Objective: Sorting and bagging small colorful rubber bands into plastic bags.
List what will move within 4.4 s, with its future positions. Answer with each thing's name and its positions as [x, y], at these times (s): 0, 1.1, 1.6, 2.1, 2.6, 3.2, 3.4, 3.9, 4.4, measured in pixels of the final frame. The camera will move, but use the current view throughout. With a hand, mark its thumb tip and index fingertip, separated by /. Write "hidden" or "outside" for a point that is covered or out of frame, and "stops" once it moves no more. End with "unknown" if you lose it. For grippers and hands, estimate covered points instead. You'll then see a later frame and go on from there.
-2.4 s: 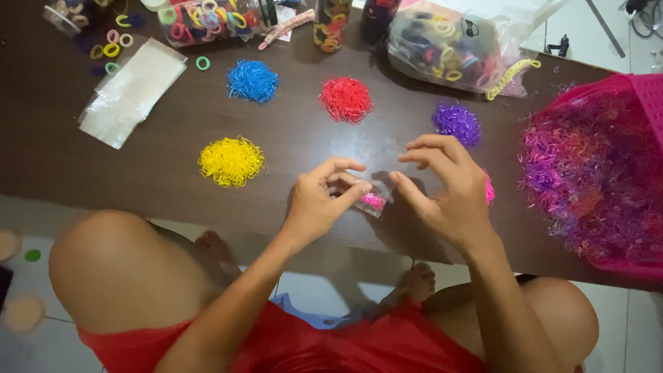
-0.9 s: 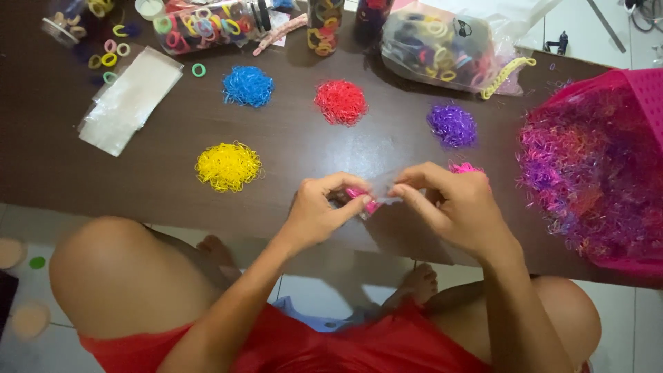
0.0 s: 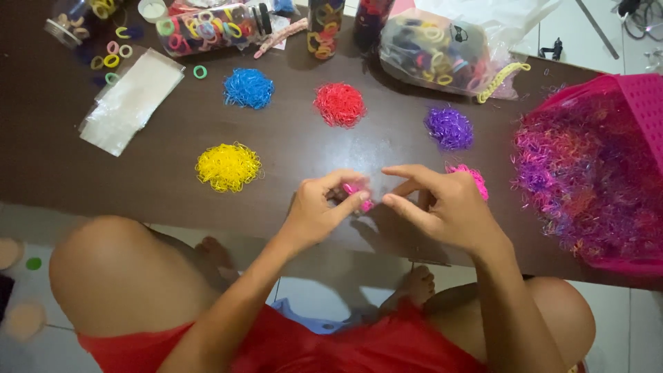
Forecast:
small clear plastic bag of pink rubber bands: [367, 197] [359, 197] [353, 194] stops
left hand: [362, 196]/[365, 181] [359, 208]/[369, 171] [358, 205]/[362, 168] [363, 209]/[365, 171] [361, 207]/[364, 171] [364, 210]/[364, 171] [364, 209]/[363, 171] stops
right hand: [395, 199]/[386, 177] [391, 207]/[380, 185] [478, 150]/[473, 135] [450, 167]/[457, 164] [443, 168]/[447, 166] [413, 164]/[416, 163] [418, 161]/[413, 162] [484, 149]/[486, 141] [459, 159]/[467, 158]

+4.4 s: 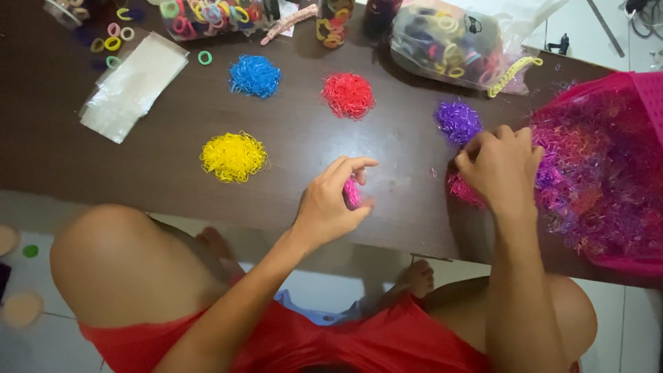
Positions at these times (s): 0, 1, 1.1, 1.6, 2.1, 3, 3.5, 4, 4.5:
small clear plastic bag of pink rubber bands: [359, 190] [357, 192] [357, 191] [358, 192] [360, 193] [371, 177] [374, 178] [379, 179] [379, 180]
left hand: [367, 203]/[373, 165] [367, 204]/[371, 167] [368, 206]/[372, 167] [365, 207]/[371, 167] [369, 208]/[372, 167] [372, 195]/[360, 139] [366, 185]/[367, 171] stops
right hand: [466, 155]/[475, 154] [453, 147]/[453, 144] [447, 165]/[454, 161] [425, 172]/[432, 175] [406, 176]/[403, 175] [385, 198]/[376, 202] [389, 202]/[377, 201] [396, 193]/[380, 191] [397, 190]/[378, 184]

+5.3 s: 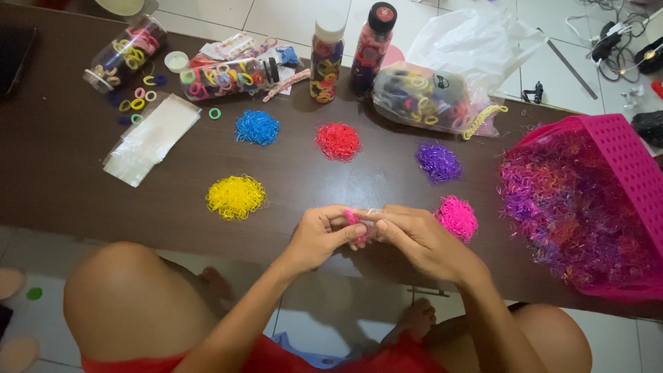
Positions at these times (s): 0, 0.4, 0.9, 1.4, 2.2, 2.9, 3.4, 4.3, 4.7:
right hand: [379, 219]/[362, 238] [373, 224]/[363, 240] [380, 221]/[372, 241] [388, 220]/[368, 235] [389, 221]/[367, 231] [381, 230]/[370, 249] [386, 227]/[362, 241] [395, 209]/[375, 223] [389, 214]/[369, 216]

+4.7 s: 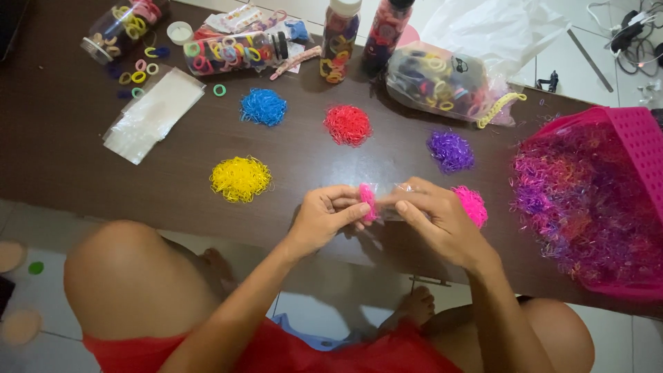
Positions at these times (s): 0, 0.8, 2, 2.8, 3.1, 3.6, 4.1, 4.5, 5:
small clear plastic bag of pink rubber bands: [379, 203] [372, 205] [373, 209] [373, 210] [370, 211] [372, 212] [373, 207] [373, 201] [364, 213]
left hand: [367, 208]/[367, 197] [366, 208]/[367, 200] [366, 211]/[370, 201] [367, 210]/[370, 203] [369, 215]/[371, 204] [368, 214]/[371, 203] [360, 201]/[367, 194] [361, 197]/[366, 190] [383, 237]/[371, 176]
right hand: [402, 203]/[380, 205] [401, 207]/[377, 205] [401, 203]/[378, 202] [397, 208]/[370, 202] [389, 215]/[361, 209] [398, 207]/[364, 203] [401, 206]/[379, 200] [431, 194]/[406, 193] [415, 205]/[389, 198]

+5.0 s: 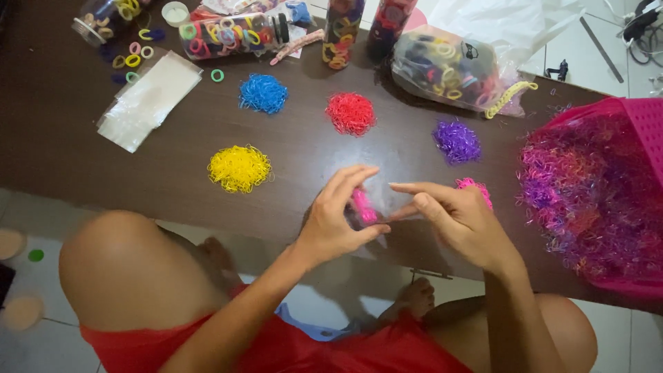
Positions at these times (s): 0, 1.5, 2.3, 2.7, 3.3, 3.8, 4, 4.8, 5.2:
small clear plastic bag of pink rubber bands: [370, 204] [375, 204] [368, 216] [366, 218] [361, 205] stops
left hand: [389, 229]/[379, 166] [366, 216]/[375, 178] [368, 227]/[385, 188] [367, 227]/[386, 188] [364, 218]/[376, 175] stops
right hand: [424, 197]/[397, 189] [405, 207]/[399, 207] [388, 225]/[372, 207] [385, 222]/[372, 204] [480, 167]/[470, 149] [487, 184]/[494, 182] [463, 184]/[476, 184] [455, 185]/[454, 182] [447, 182]/[449, 177]

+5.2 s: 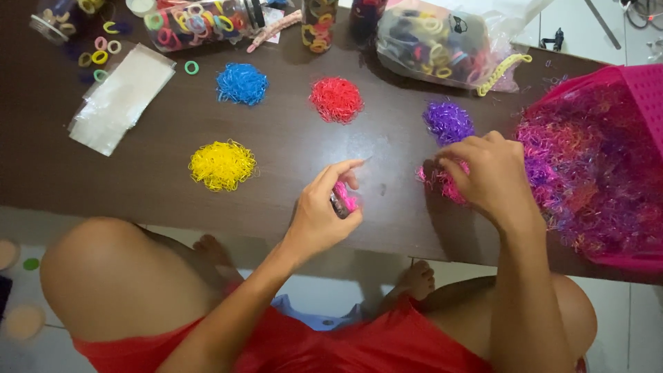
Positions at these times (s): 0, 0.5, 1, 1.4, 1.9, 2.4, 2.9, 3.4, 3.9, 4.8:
small pinch of pink rubber bands: [422, 174] [410, 169] [408, 168] [408, 168] [408, 168] [408, 168] [405, 168] hidden hidden hidden
left hand: [354, 210]/[362, 163] [355, 210]/[361, 161] [355, 209]/[361, 161] [353, 210]/[362, 163] [354, 210]/[364, 167] [354, 210]/[363, 165] [353, 209]/[359, 161] [350, 209]/[357, 162] [351, 209]/[357, 163] [352, 204]/[347, 156]
right hand: [441, 165]/[443, 160] [420, 174]/[422, 170] [433, 157]/[432, 148] [425, 165]/[427, 161] [426, 161]/[420, 158] [427, 157]/[417, 158] [412, 169]/[413, 164] [417, 163]/[414, 160] [408, 170]/[394, 171] [418, 175]/[418, 171]

